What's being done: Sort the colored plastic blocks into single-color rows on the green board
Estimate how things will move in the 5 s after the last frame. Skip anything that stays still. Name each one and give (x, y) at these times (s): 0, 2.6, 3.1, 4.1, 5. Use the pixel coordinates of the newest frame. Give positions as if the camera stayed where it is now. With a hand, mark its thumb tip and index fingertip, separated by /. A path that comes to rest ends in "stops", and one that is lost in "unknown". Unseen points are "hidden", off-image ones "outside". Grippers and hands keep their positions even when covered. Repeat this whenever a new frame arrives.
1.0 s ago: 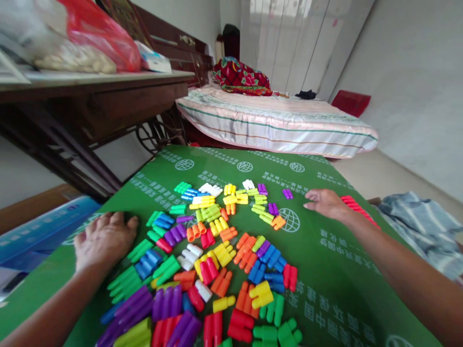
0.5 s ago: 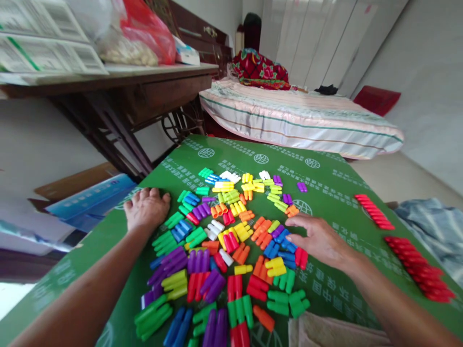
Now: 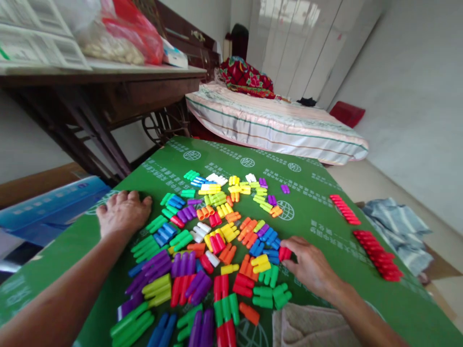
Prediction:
small red plastic block: (285, 254) (339, 199) stops
right hand: (288, 260)/(280, 257) (337, 193)/(342, 197) (299, 213)/(298, 208) (252, 276)/(242, 276) (199, 314)/(189, 302)

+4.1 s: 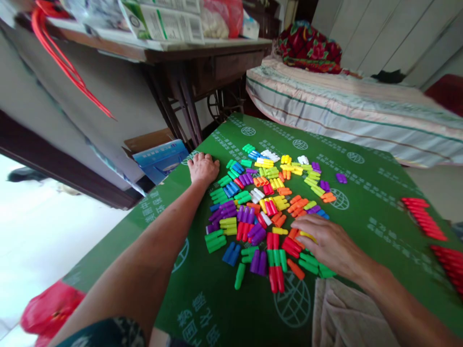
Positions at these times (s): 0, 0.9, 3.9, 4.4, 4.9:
small red plastic block: (414, 202) (414, 202) (414, 202) (406, 196) (381, 212)
right hand: (298, 235)/(288, 233) (253, 245)/(246, 235) (415, 214)/(430, 208) (407, 193)/(417, 189) (378, 211)/(381, 204)

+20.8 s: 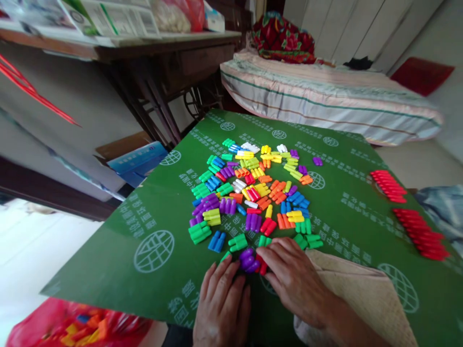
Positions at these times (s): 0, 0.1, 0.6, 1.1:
red two-prong block: (261, 264) (264, 266) (272, 252) (282, 237)
green three-prong block: (265, 242) (265, 242) (269, 246) (274, 251)
left hand: (242, 287)/(248, 280) (242, 288)/(247, 276) (241, 289)/(247, 278) (272, 257)/(270, 242)
right hand: (268, 271)/(255, 257) (268, 273)/(256, 254) (279, 257)/(268, 248) (292, 232)/(288, 225)

